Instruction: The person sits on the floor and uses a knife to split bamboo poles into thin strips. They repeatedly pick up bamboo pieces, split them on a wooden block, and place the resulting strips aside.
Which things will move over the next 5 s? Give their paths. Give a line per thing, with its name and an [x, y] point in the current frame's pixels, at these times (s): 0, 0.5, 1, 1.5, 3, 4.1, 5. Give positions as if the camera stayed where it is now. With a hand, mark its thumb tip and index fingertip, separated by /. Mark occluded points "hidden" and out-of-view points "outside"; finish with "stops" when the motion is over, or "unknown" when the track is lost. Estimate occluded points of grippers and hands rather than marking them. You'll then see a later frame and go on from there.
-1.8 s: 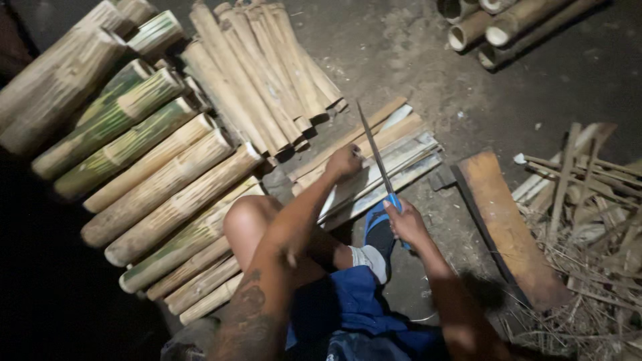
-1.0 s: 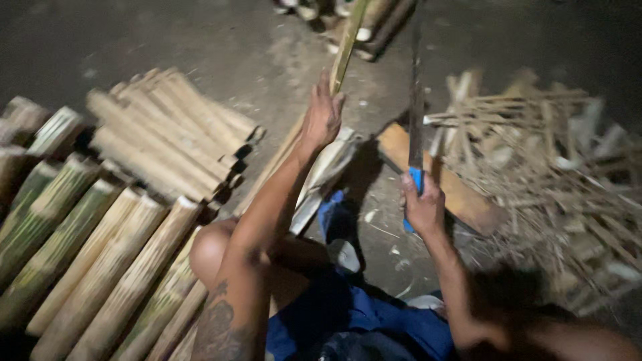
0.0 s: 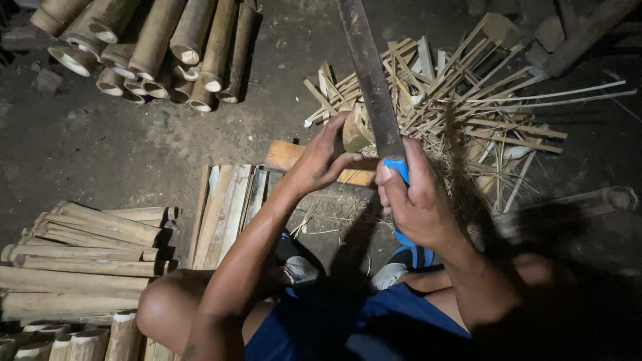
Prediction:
machete with blue handle: [380, 108] [379, 105] [370, 116] [372, 104] [348, 151] [334, 151] [329, 142]
split bamboo slat: [356, 132] [360, 131] [357, 127] [358, 121] [331, 96] [291, 93] [287, 89]
left hand: [359, 157]/[350, 112] [363, 157]/[353, 111] [358, 149]/[345, 110] [361, 145]/[343, 102] [337, 52]/[348, 42] [271, 49]/[269, 26] [251, 39]/[264, 41]
right hand: [382, 172]/[383, 154] [389, 171]/[389, 146] [385, 165]/[393, 141] [394, 158]/[403, 148] [346, 171]/[354, 163] [351, 178]/[348, 156] [355, 177]/[357, 169]

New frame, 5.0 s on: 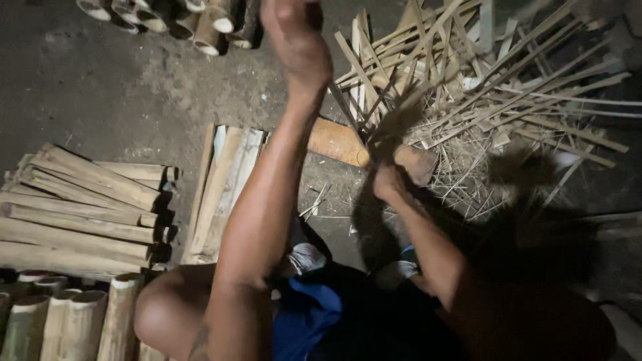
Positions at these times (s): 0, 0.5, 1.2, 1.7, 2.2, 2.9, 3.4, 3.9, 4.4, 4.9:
machete with blue handle: [353, 125] [363, 144] [367, 154] [348, 139] [346, 139] [380, 167] [357, 131] [384, 162] [375, 154] [382, 182]
split bamboo slat: [329, 85] [329, 96] [327, 143] [317, 140] [321, 140] [317, 131] [336, 126] [329, 110] [324, 103] [301, 82]
left hand: [288, 9]/[304, 9] [279, 18]/[302, 20] [305, 101]/[289, 84] [286, 99]/[267, 85] [280, 75]/[268, 65] [255, 105]/[246, 40] [321, 67]/[287, 66] [299, 39]/[271, 33] [290, 44]/[257, 12] [283, 72]/[233, 55]
right hand: [378, 170]/[382, 160] [378, 184]/[384, 173] [387, 204]/[388, 199] [374, 199]/[378, 187] [365, 192]/[365, 188] [389, 196]/[389, 199] [373, 184]/[369, 195] [389, 182]/[392, 182] [382, 182]/[385, 184] [385, 198]/[384, 217]

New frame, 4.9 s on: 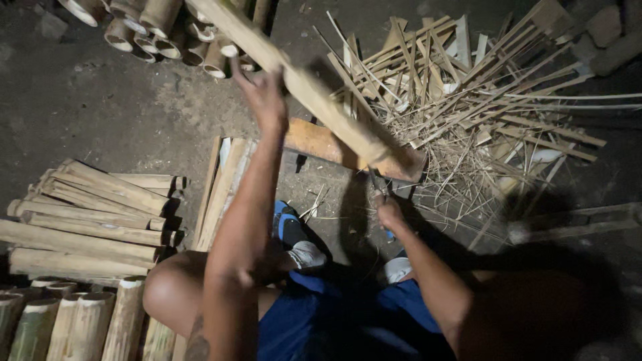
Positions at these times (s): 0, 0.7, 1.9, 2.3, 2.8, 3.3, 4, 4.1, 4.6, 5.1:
machete with blue handle: [374, 178] [381, 166] [373, 164] [350, 130] [360, 138] [352, 125] [340, 143] [357, 160] [369, 173] [332, 162]
split bamboo slat: [296, 80] [316, 88] [305, 108] [315, 90] [323, 86] [327, 82] [300, 96] [301, 99] [298, 90] [201, 99]
left hand: [280, 71]/[239, 58] [324, 81]/[322, 76] [270, 65]/[285, 73] [320, 74]/[286, 48] [321, 51]/[292, 30] [324, 46]/[281, 33] [304, 90]/[295, 75] [302, 81]/[295, 81] [336, 121]/[316, 96] [257, 144]/[243, 134]
right hand: [377, 193]/[377, 212] [385, 187]/[387, 191] [371, 184]/[372, 185] [366, 173]/[369, 174] [372, 173]/[377, 172] [365, 164]/[363, 164] [361, 188]/[366, 181] [365, 185]/[369, 184] [376, 193]/[376, 208] [346, 181]/[348, 196]

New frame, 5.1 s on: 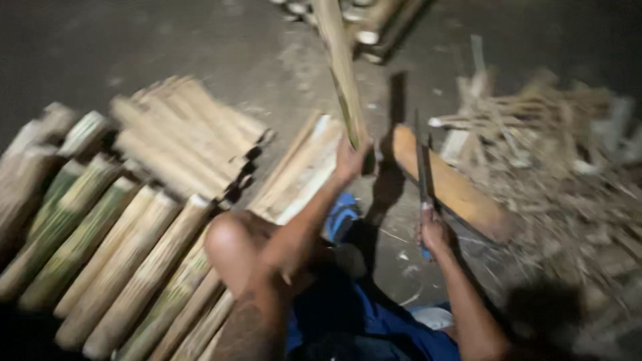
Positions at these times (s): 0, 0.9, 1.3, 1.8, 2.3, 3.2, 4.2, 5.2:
machete with blue handle: [422, 180] [308, 153] [318, 160] [346, 155] [481, 136] outside [629, 210] [627, 184]
split bamboo slat: [341, 70] [206, 100] [210, 92] stops
split bamboo slat: [322, 168] [322, 168] [326, 174] [309, 167] [412, 80] [541, 187] [540, 190] [548, 174]
left hand: [370, 135]/[361, 119] [230, 125]/[213, 134] [314, 191]/[306, 184] [298, 167]/[294, 152] [424, 139]/[407, 105] [550, 243]/[592, 185] [547, 231]/[593, 186] [574, 15]/outside
right hand: [428, 205]/[421, 220] [322, 184]/[329, 190] [334, 196]/[337, 199] [353, 195]/[360, 202] [454, 202]/[458, 195] [604, 313]/[627, 280] [600, 311]/[633, 286] [634, 264]/outside

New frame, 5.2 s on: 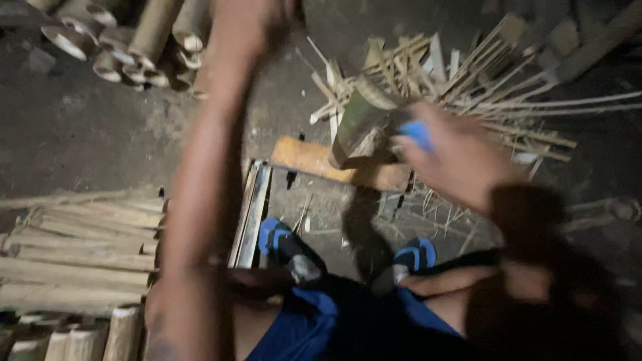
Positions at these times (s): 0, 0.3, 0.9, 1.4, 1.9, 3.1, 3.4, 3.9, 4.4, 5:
machete with blue handle: [371, 100] [343, 115] [349, 157] [352, 158] [343, 146] [343, 153] [358, 181] [347, 162] [323, 143] [316, 143]
split bamboo slat: [361, 120] [375, 123] [341, 99] [336, 86] [330, 80] [313, 90] [298, 99] [312, 123] [305, 131] [295, 117]
left hand: [293, 12]/outside [305, 52]/[300, 56] [347, 60]/[353, 56] [337, 52]/[346, 36] [324, 52]/[328, 35] [295, 48]/[262, 29] [260, 48]/[253, 26] [293, 86]/[283, 75] [293, 106]/[282, 100] [269, 82]/[257, 70]
right hand: [404, 148]/[411, 126] [396, 161]/[407, 156] [351, 179]/[351, 172] [352, 172]/[355, 170] [349, 167]/[354, 159] [357, 185]/[360, 175] [371, 218]/[377, 203] [367, 201]/[369, 201] [353, 200]/[352, 197] [339, 192]/[344, 183]

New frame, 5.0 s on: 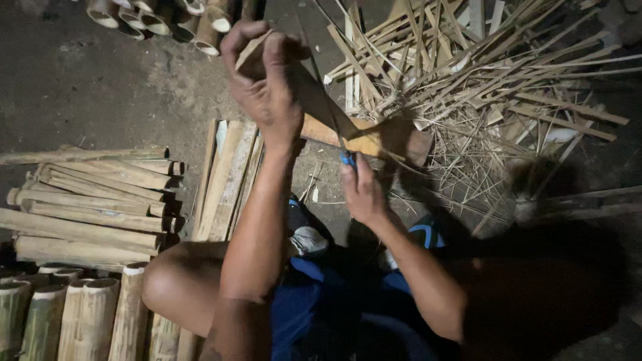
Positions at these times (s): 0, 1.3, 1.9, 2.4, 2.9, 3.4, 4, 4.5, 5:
machete with blue handle: [330, 115] [367, 151] [367, 151] [412, 173] [413, 135] [366, 139] [376, 139] [391, 155] [378, 150]
split bamboo slat: [308, 92] [311, 96] [314, 80] [289, 80] [344, 65] [318, 98] [319, 109] [313, 99] [334, 77]
left hand: [277, 46]/[263, 31] [306, 47]/[272, 41] [304, 29]/[272, 11] [334, 110]/[328, 99] [358, 97]/[340, 97] [305, 57]/[309, 56] [276, 70]/[291, 75] [298, 71]/[288, 52] [340, 56]/[307, 24]
right hand: [352, 172]/[358, 161] [368, 171]/[371, 178] [368, 177]/[372, 178] [443, 183]/[443, 180] [417, 164]/[413, 176] [379, 169]/[378, 171] [387, 163]/[386, 169] [394, 172]/[396, 180] [383, 168]/[384, 174]

